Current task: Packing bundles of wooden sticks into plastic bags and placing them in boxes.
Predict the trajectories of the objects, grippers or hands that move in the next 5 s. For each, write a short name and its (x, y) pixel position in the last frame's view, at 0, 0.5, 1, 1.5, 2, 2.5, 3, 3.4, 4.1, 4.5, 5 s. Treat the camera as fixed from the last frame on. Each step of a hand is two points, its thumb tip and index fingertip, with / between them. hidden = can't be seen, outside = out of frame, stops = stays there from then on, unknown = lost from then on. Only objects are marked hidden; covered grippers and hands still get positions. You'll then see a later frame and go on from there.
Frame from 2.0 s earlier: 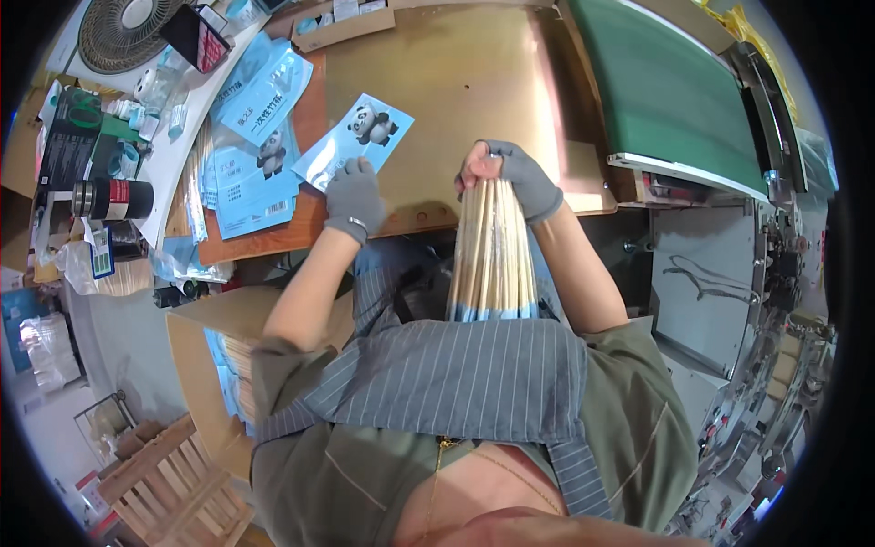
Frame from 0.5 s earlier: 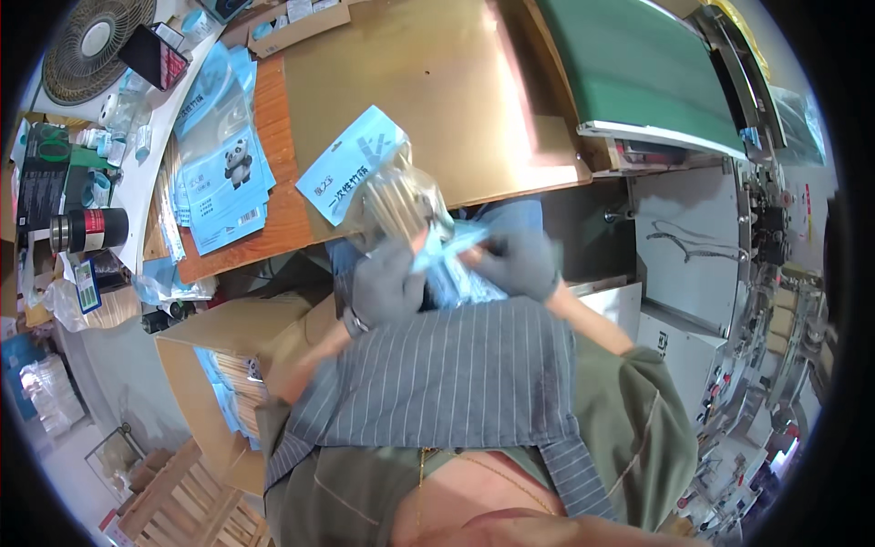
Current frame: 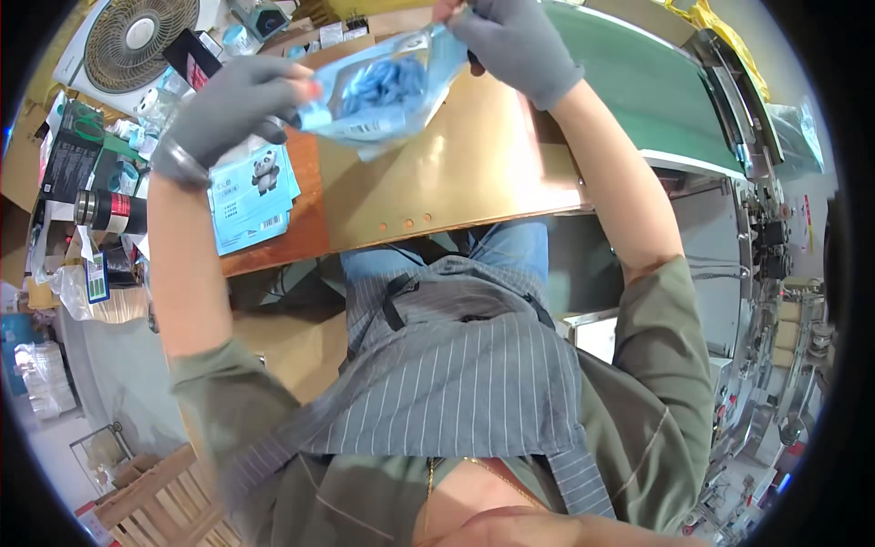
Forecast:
bundle of wrapped wooden sticks: (383, 89) (248, 255) (256, 429) hidden hidden hidden hidden hidden hidden hidden hidden
blue panda plastic bag: (383, 93) (262, 278) (259, 433) hidden hidden hidden hidden hidden hidden hidden hidden
bundle of wrapped wooden sticks: hidden hidden hidden hidden (722, 106) (722, 106) (722, 106) (722, 106) (722, 106) (722, 106) (507, 84)
left hand: (289, 102)/(299, 115) (254, 323)/(254, 281) (261, 428)/(259, 431) (272, 201)/(261, 186) (378, 122)/(350, 110) unknown
right hand: (457, 22)/(442, 28) (365, 327)/(314, 337) (372, 243)/(337, 230) (439, 210)/(440, 181) (418, 217)/(423, 187) (422, 216)/(427, 185) (421, 217)/(425, 187) (419, 217)/(424, 185) (426, 219)/(430, 189) (427, 217)/(430, 187) (476, 95)/(510, 92)

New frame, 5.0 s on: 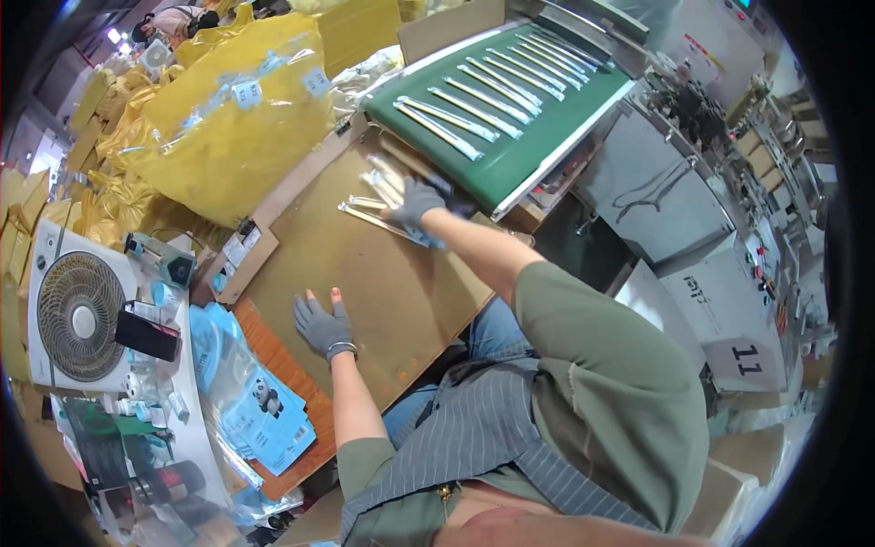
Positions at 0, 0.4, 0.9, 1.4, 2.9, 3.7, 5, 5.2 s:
bundle of wrapped wooden sticks: (396, 205) (371, 280) (382, 288) (380, 292) (381, 290) (413, 263) (424, 166) (415, 143)
right hand: (381, 219)/(406, 190) (344, 267)/(352, 253) (424, 295)/(424, 265) (425, 296)/(424, 265) (428, 297)/(429, 266) (430, 304)/(429, 273) (526, 82)/(542, 65) (556, 68)/(579, 66)

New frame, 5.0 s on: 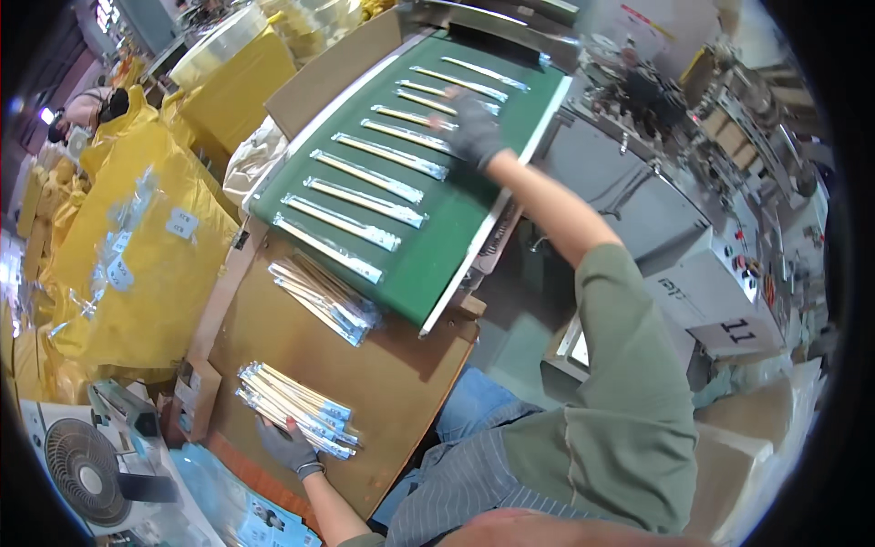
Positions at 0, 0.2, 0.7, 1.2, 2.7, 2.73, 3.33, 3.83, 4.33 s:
bundle of wrapped wooden sticks: (295, 409) (301, 415) (310, 386) (313, 376) (411, 480) (413, 482) (410, 489) (417, 483) (425, 463)
blue panda plastic bag: hidden hidden hidden (252, 508) (252, 508) (252, 508) (243, 499) (260, 498) (316, 467)
left hand: (288, 417)/(262, 409) (292, 423)/(264, 414) (300, 401)/(270, 400) (302, 394)/(271, 399) (339, 508)/(330, 496) (323, 511)/(318, 504) (298, 534)/(290, 530) (276, 516)/(277, 518) (340, 478)/(335, 472)
right hand: (434, 126)/(451, 96) (471, 87)/(499, 75) (298, 297)/(292, 248) (307, 272)/(304, 253) (331, 504)/(333, 501) (332, 502)/(336, 501) (331, 503)/(338, 503) (337, 504)/(337, 501) (348, 480)/(335, 476)

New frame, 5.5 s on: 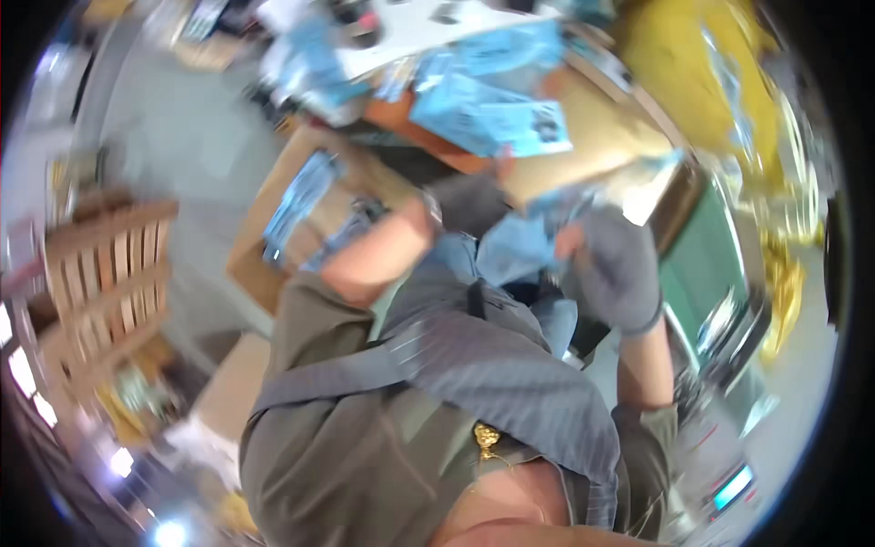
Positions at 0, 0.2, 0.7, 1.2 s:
bundle of wrapped wooden sticks: (588, 212) (422, 231) (302, 253) (302, 253)
blue panda plastic bag: (574, 219) (412, 244) (302, 253) (302, 253)
open cardboard box: (317, 219) (317, 219) (328, 226) (353, 233)
left hand: (512, 180)/(513, 186) (398, 265)/(423, 248) (322, 288)/(316, 284) (267, 253)/(265, 251)
right hand: (572, 239)/(564, 252) (390, 335)/(393, 342) (407, 379)/(409, 376) (364, 325)/(370, 326)

